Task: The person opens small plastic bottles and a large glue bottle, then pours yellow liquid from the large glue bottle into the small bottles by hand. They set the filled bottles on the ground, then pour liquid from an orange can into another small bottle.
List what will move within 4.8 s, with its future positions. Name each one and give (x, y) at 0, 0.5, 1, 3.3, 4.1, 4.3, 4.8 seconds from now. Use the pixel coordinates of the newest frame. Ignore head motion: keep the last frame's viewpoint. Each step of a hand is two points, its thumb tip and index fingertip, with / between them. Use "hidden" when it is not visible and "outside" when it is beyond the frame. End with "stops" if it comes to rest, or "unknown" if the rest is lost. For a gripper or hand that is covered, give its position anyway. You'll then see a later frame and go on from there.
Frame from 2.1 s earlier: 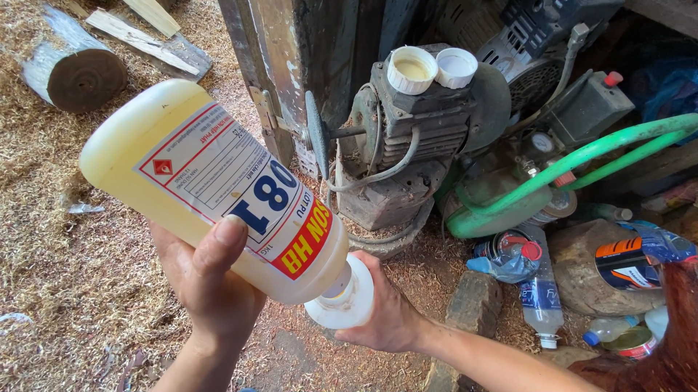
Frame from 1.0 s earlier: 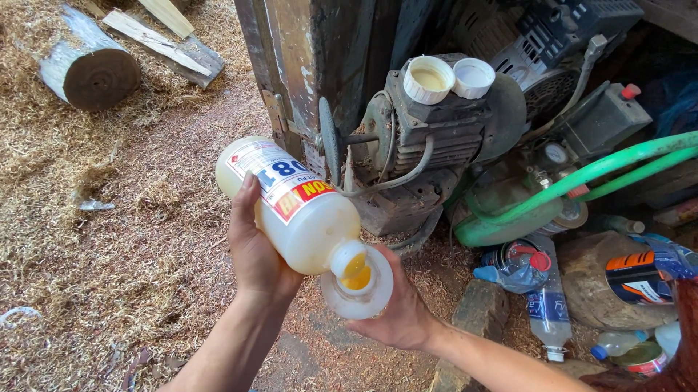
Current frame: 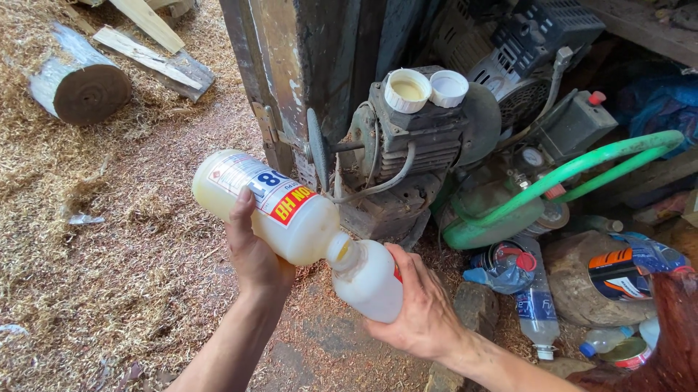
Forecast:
narrow-mouthed labelled plastic bottle: (270, 209) (266, 202) (93, 201) (99, 208) (362, 315) (357, 310) (449, 344)
wide-mouthed labelled plastic bottle: (369, 280) (381, 295) (494, 247) (423, 281) (442, 287) (471, 258) (365, 239)
left hand: (246, 194)/(251, 178) (212, 182)/(243, 162) (36, 206)/(78, 172) (27, 205)/(73, 178) (336, 304)/(355, 299) (333, 298)/(350, 303) (376, 336)/(309, 216)
right hand: (370, 324)/(389, 239) (384, 331)/(387, 249) (489, 301)/(474, 200) (413, 313)/(426, 264) (431, 307)/(461, 261) (456, 279)/(490, 233) (359, 324)/(387, 175)

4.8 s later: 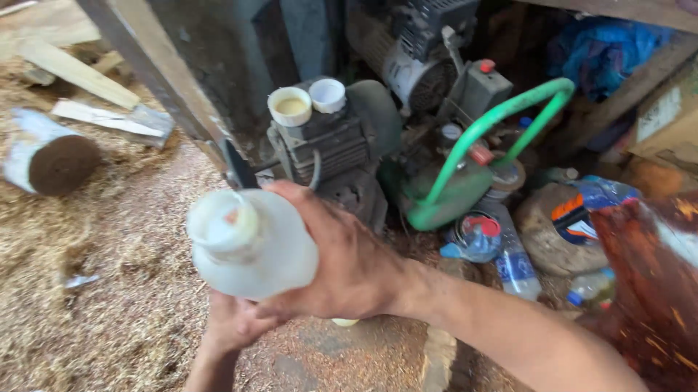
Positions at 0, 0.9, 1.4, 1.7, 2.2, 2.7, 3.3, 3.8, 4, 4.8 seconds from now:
narrow-mouthed labelled plastic bottle: (345, 320) (363, 301) (339, 317) (310, 302) (267, 343) (268, 364) (262, 359) (259, 360) (258, 362) (262, 356)
wide-mouthed labelled plastic bottle: (253, 244) outside (89, 238) (116, 283) (53, 357) (18, 335) (34, 299) (32, 296) (29, 296) (15, 287)
left hand: (309, 328)/(236, 232) outside (107, 294)/outside (123, 321)/(115, 232) (68, 361)/outside (46, 370)/outside (19, 324)/(59, 274) (4, 305)/(97, 277) outside/(101, 276) outside/(109, 275)
right hand: (261, 318)/(265, 185) (364, 293)/(362, 273) (337, 339)/(341, 291) (303, 337)/(307, 271) (274, 385)/(256, 287) outside/(254, 309) outside/(257, 286) outside/(252, 284) outside/(249, 287) outside/(253, 283)

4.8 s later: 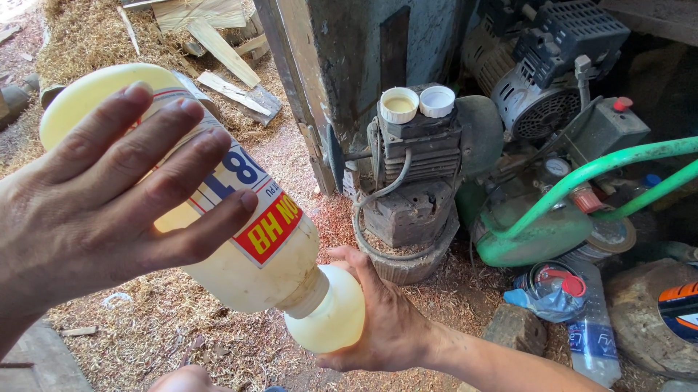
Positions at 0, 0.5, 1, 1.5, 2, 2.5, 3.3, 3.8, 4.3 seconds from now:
narrow-mouthed labelled plastic bottle: (327, 311) (328, 311) (331, 309) (332, 309) (335, 306) (340, 306) (346, 300) (347, 298) (353, 301)
wide-mouthed labelled plastic bottle: (194, 191) (198, 187) (196, 182) (192, 179) (181, 187) (193, 200) (244, 241) (240, 246) (241, 251)
left hand: (167, 198)/(255, 198) (200, 209)/(267, 199) (201, 201)/(269, 207) (206, 204)/(272, 209) (193, 213)/(226, 196) (218, 243)/(209, 189) (254, 258)/(234, 207) (254, 267)/(239, 221) (252, 282)/(261, 236)
right hand: (323, 366)/(333, 248) (324, 365)/(331, 250) (325, 363)/(334, 248) (327, 361)/(336, 248) (329, 359)/(343, 247) (335, 360)/(347, 248) (339, 350)/(354, 257) (337, 339)/(353, 258) (351, 335)/(357, 265)

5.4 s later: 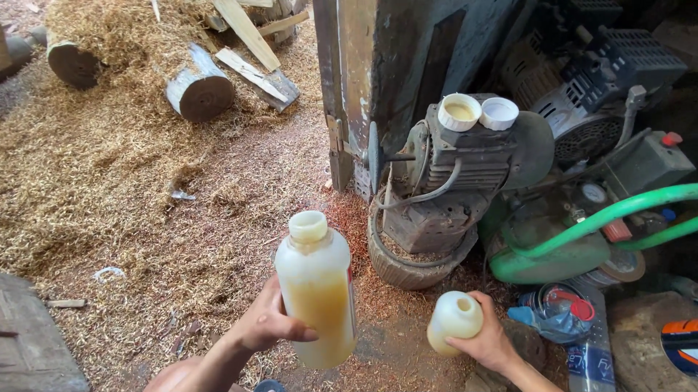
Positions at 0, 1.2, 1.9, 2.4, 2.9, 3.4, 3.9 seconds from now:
narrow-mouthed labelled plastic bottle: (455, 322) (476, 331) (476, 331) (476, 331) (476, 331) (476, 331) (495, 355)
wide-mouthed labelled plastic bottle: (316, 294) (371, 311) (410, 313) (416, 315) stops
small white bottle cap: (498, 113) (498, 113) (498, 113) (498, 113) (579, 127) (552, 350) (537, 378)
left hand: (309, 332)/(334, 265) (373, 370)/(364, 292) (411, 333)/(391, 293) (330, 300)/(357, 264) (378, 365)/(379, 338) (475, 369)/(459, 311) (481, 370)/(490, 329)
right hand: (445, 340)/(465, 292) (511, 360)/(507, 310) (517, 299)/(522, 289) (486, 130)/(559, 51) (548, 143)/(621, 94) (549, 370)/(558, 319) (532, 384)/(546, 351)

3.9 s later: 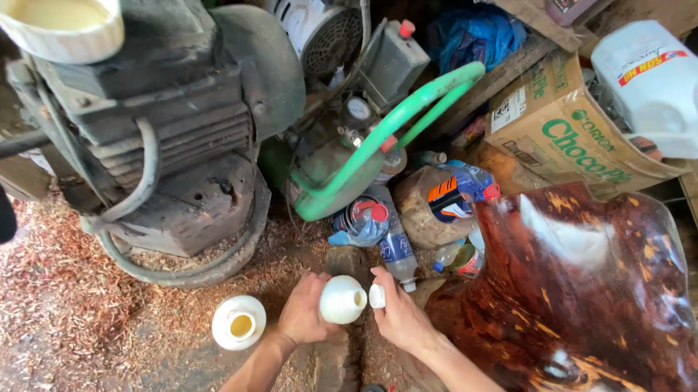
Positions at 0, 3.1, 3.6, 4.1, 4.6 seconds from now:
narrow-mouthed labelled plastic bottle: (339, 299) (370, 359) (501, 175) (458, 82) (414, 97)
left hand: (334, 317)/(328, 273) outside/(343, 344) (473, 158)/(472, 75) (455, 64)/(421, 56) (435, 81)/(406, 53)
right hand: (375, 303)/(376, 268) (379, 343)/(388, 343) (486, 117)/(499, 133) (478, 48)/(479, 53) (422, 90)/(424, 100)

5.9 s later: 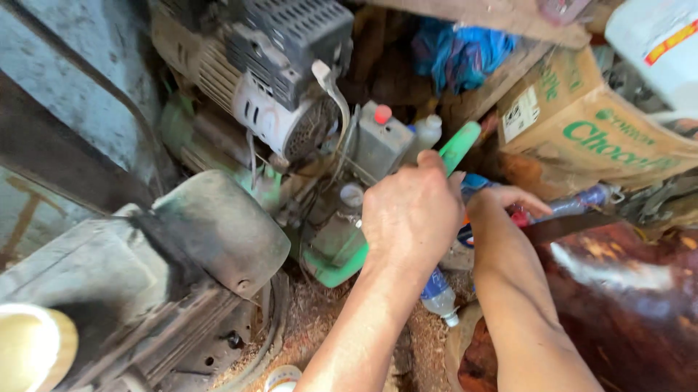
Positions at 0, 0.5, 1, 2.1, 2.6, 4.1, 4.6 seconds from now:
orange and dark blue can: (466, 229) (467, 177) (554, 290) outside outside outside outside
blue plastic pouch with red cap: (482, 194) (491, 152) (539, 215) outside outside outside outside
left hand: (457, 174)/(426, 177) (437, 177)/(403, 179) (421, 256)/(408, 245) outside outside outside outside
right hand: (493, 221)/(515, 213) (498, 158)/(514, 165) (594, 240)/(606, 218) outside outside outside outside

